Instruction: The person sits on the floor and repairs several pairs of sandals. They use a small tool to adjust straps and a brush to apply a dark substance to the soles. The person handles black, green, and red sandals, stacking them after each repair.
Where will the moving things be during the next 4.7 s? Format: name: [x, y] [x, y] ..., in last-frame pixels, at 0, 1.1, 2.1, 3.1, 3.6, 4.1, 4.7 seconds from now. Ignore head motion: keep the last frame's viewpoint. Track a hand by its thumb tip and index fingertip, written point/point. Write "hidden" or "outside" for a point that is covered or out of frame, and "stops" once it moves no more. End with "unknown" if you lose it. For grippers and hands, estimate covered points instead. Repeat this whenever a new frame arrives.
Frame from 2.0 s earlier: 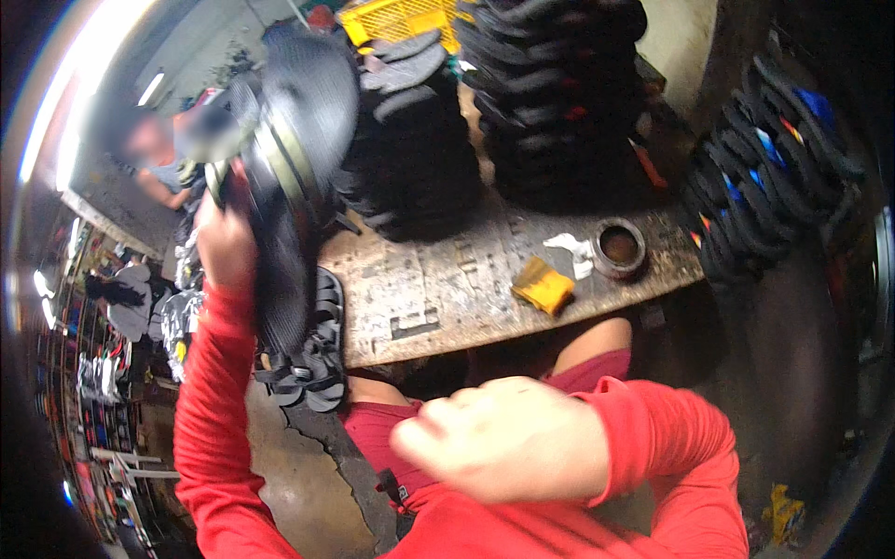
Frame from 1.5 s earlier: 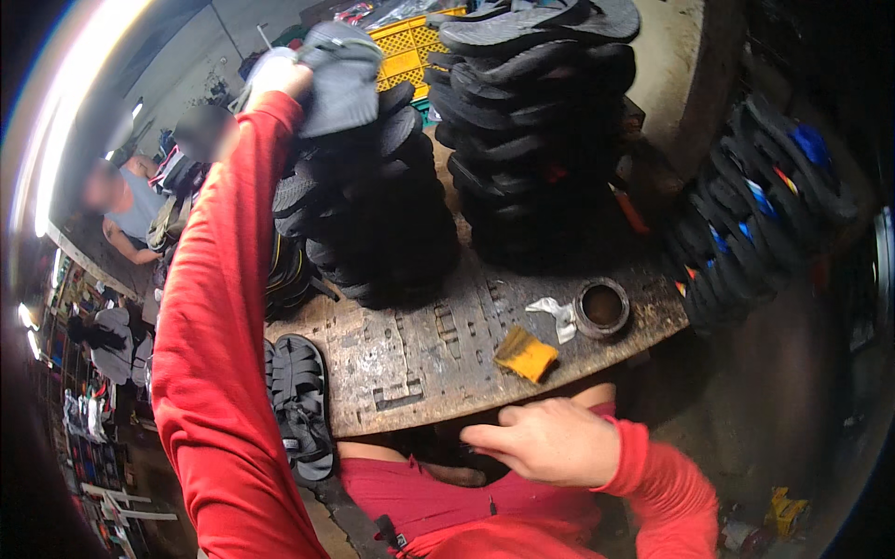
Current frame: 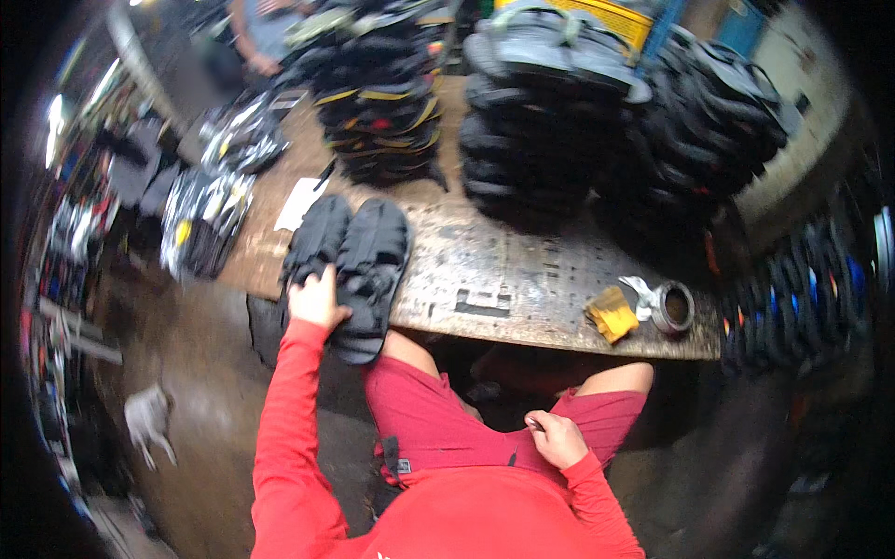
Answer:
pair of black strapped sandals: [347, 273] [326, 196] [560, 27] stops
small thread snips: [534, 425] [519, 329] [521, 319] [538, 306] [558, 327] [566, 339] [498, 260]
left hand: [348, 316]/[329, 267] [222, 281]/[229, 235] [513, 113]/[504, 93] [449, 296]/[430, 256] [363, 234]/[334, 212] [352, 191]/[333, 170] [331, 191]/[321, 180]
right hand: [531, 426]/[529, 421] [520, 332]/[523, 311] [523, 321]/[526, 310] [534, 306]/[539, 300] [553, 316]/[554, 313] [561, 325]/[561, 321] [484, 256]/[479, 251]

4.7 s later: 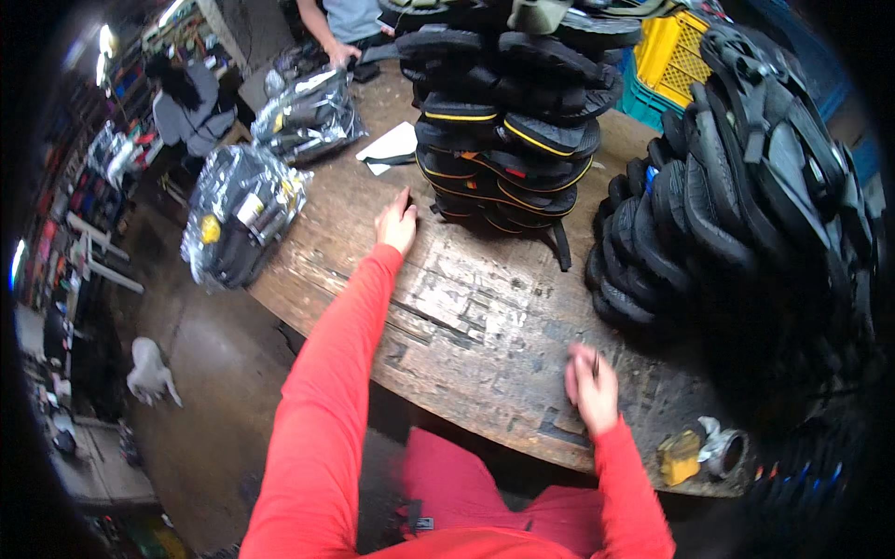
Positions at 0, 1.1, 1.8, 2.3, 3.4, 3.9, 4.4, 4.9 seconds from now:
stack of black sandals with yellow trim: [506, 119] [443, 160] [260, 219] [274, 245] stops
black flip-flop with red straps: hidden hidden [159, 96] [188, 121] [120, 224] [535, 354] [514, 373] [531, 390]
black flip-flop with red straps: hidden hidden [142, 81] [181, 91] hidden [516, 348] [600, 394] [594, 406]
olive green strapped sandal: hidden hidden [150, 151] [170, 197] hidden hidden hidden hidden
olive green strapped sandal: hidden hidden [216, 99] [233, 121] hidden hidden hidden hidden
left hand: [412, 205]/[400, 184] [353, 208]/[375, 207] [215, 286]/[233, 279] [113, 297]/[122, 289] [88, 484]/[81, 269] [496, 430]/[500, 368] [578, 462]/[580, 425] [518, 400]/[494, 376]
right hand: [582, 358]/[576, 346] [532, 230]/[508, 221] [334, 322]/[370, 290] [330, 523]/[326, 499] outside/[489, 545] [603, 486]/[599, 476] [640, 451]/[639, 444] [617, 422]/[638, 405]

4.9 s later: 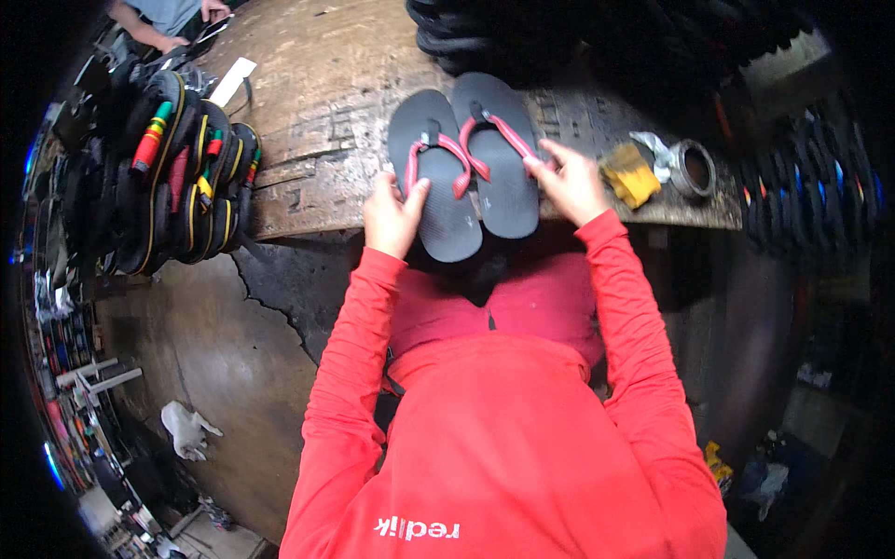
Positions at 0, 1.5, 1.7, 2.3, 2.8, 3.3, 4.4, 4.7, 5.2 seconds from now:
black flip-flop with red straps: [434, 175] [435, 166] [431, 170] [427, 176] [425, 183] [423, 184] [428, 183] [426, 184] [433, 254]
black flip-flop with red straps: [496, 154] [505, 134] stops
yellow sponge: [629, 175] [598, 156] [605, 158] [618, 156] stops
small thread snips: hidden hidden hidden [548, 206] [491, 264] [479, 250] [478, 240] [508, 242] [501, 205]
left hand: [424, 188]/[394, 181] [486, 171]/[456, 121] [469, 176]/[445, 141] [444, 180]/[428, 163] [443, 192]/[431, 172] [439, 195]/[430, 174] [446, 194]/[431, 174] [466, 195]/[431, 167] [426, 313]/[439, 269]
right hand: [532, 160]/[549, 141] [592, 181]/[591, 133] [601, 178]/[616, 143] [545, 227]/[538, 222] [484, 255]/[482, 251] [470, 242]/[472, 235] [471, 233]/[473, 228] [497, 228]/[498, 226] [510, 223]/[508, 213]

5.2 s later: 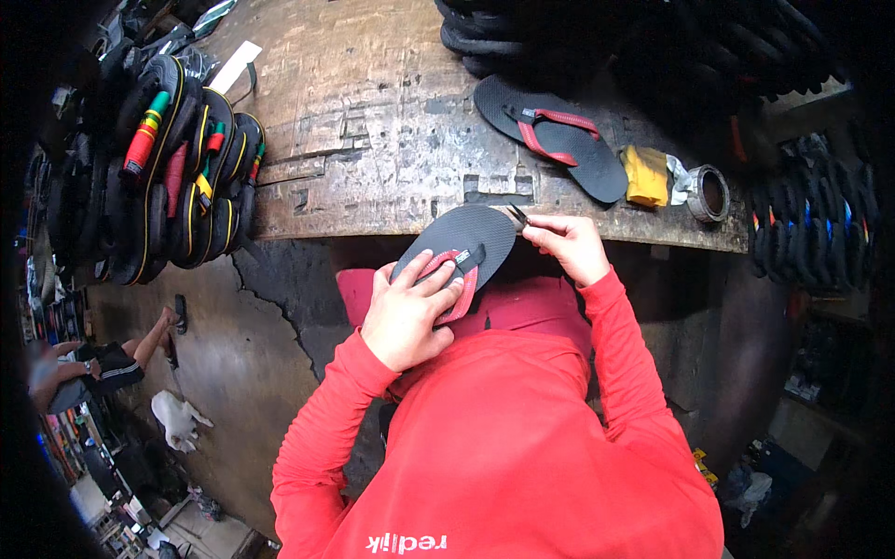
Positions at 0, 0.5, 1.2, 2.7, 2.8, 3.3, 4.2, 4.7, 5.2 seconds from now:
black flip-flop with red straps: [447, 266] [433, 270] [438, 209] [398, 157] stops
black flip-flop with red straps: [551, 137] [551, 137] [551, 137] [505, 155] [502, 180] [489, 244] [489, 244] [508, 163] [489, 147]
small thread snips: [519, 218] [507, 220] [517, 241] [606, 248] [610, 250] [526, 176] [487, 215] hidden hidden
left hand: [438, 327]/[454, 282] [433, 327]/[453, 292] [455, 212]/[431, 174] [513, 204]/[511, 154] [503, 233]/[512, 188] [477, 289]/[504, 269] [474, 287]/[504, 268] [466, 186]/[428, 145] [389, 253]/[373, 234]
right hand: [528, 237]/[525, 225] [527, 234]/[525, 231] [519, 249]/[515, 244] [603, 262]/[600, 244] [607, 259]/[606, 240] [548, 194]/[535, 171] [508, 214]/[492, 201] [551, 186]/[573, 165] [522, 137]/[526, 119]

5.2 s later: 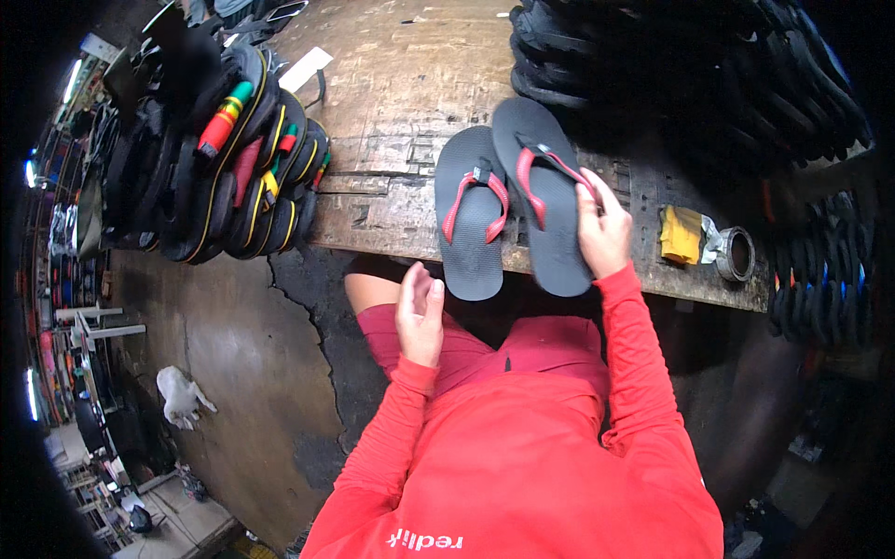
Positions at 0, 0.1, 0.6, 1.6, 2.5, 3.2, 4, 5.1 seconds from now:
black flip-flop with red straps: [471, 212] [456, 225] [491, 240] hidden hidden hidden hidden hidden
black flip-flop with red straps: [545, 193] [499, 191] [513, 249] hidden hidden hidden hidden hidden
small thread snips: hidden hidden hidden [561, 234] [630, 282] hidden hidden [599, 289]
olive green strapped sandal: hidden hidden hidden [54, 166] [139, 98] [46, 341] [465, 183] [469, 194]
olive green strapped sandal: hidden hidden hidden [146, 42] [146, 42] [132, 65] [569, 202] [587, 214]
left hand: [439, 278]/[425, 258] [438, 273]/[448, 257] [467, 302]/[457, 283] unknown
right hand: [577, 188]/[581, 170] [518, 197]/[532, 168] [602, 211]/[612, 188] [556, 236]/[559, 225] [610, 271]/[604, 268] [214, 58]/[186, 53] [564, 306]/[564, 279] [604, 306]/[609, 285]

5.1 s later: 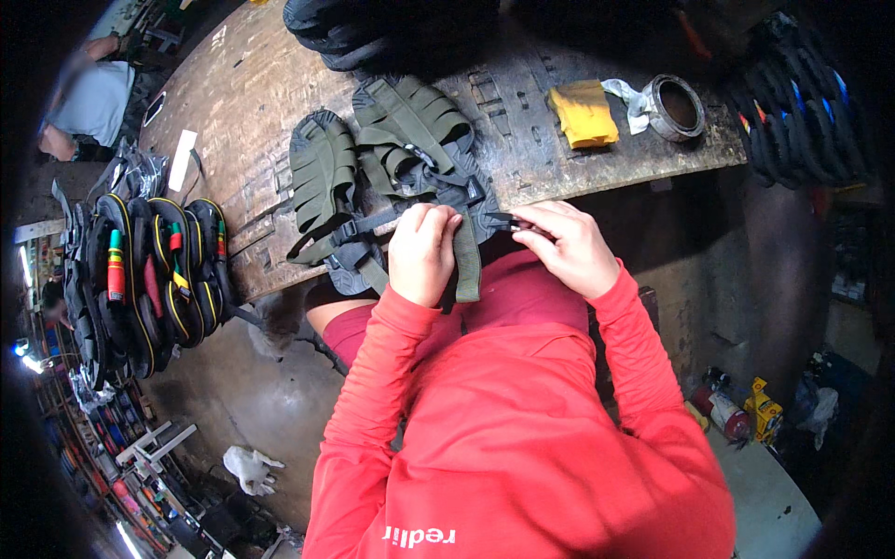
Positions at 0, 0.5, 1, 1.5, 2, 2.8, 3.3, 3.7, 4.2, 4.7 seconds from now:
small thread snips: [506, 221] [481, 215] [460, 221] [466, 215] [510, 252] [417, 205] hidden hidden hidden hidden
olive green strapped sandal: [329, 196] [329, 196] [329, 196] [329, 196] [329, 195] [343, 202] [336, 194] [312, 207] [311, 210] [287, 246]
olive green strapped sandal: [427, 157] [426, 154] [420, 153] [398, 154] [385, 163] stops
left hand: [453, 220]/[450, 216] [442, 213]/[437, 211] [433, 227]/[429, 226] [429, 232]/[425, 228] [376, 231]/[349, 221] [328, 307]/[319, 293] [314, 331]/[301, 316] [315, 320]/[294, 306] [311, 319]/[296, 306] [127, 388]/[111, 350]
right hand: [522, 237]/[517, 211] [502, 224]/[496, 207] [483, 228]/[476, 207] [497, 225]/[489, 205] [472, 253]/[464, 255] [403, 223]/[397, 192] [348, 303]/[323, 291] [328, 310]/[317, 295] [339, 283]/[330, 264] [331, 234]/[322, 223]

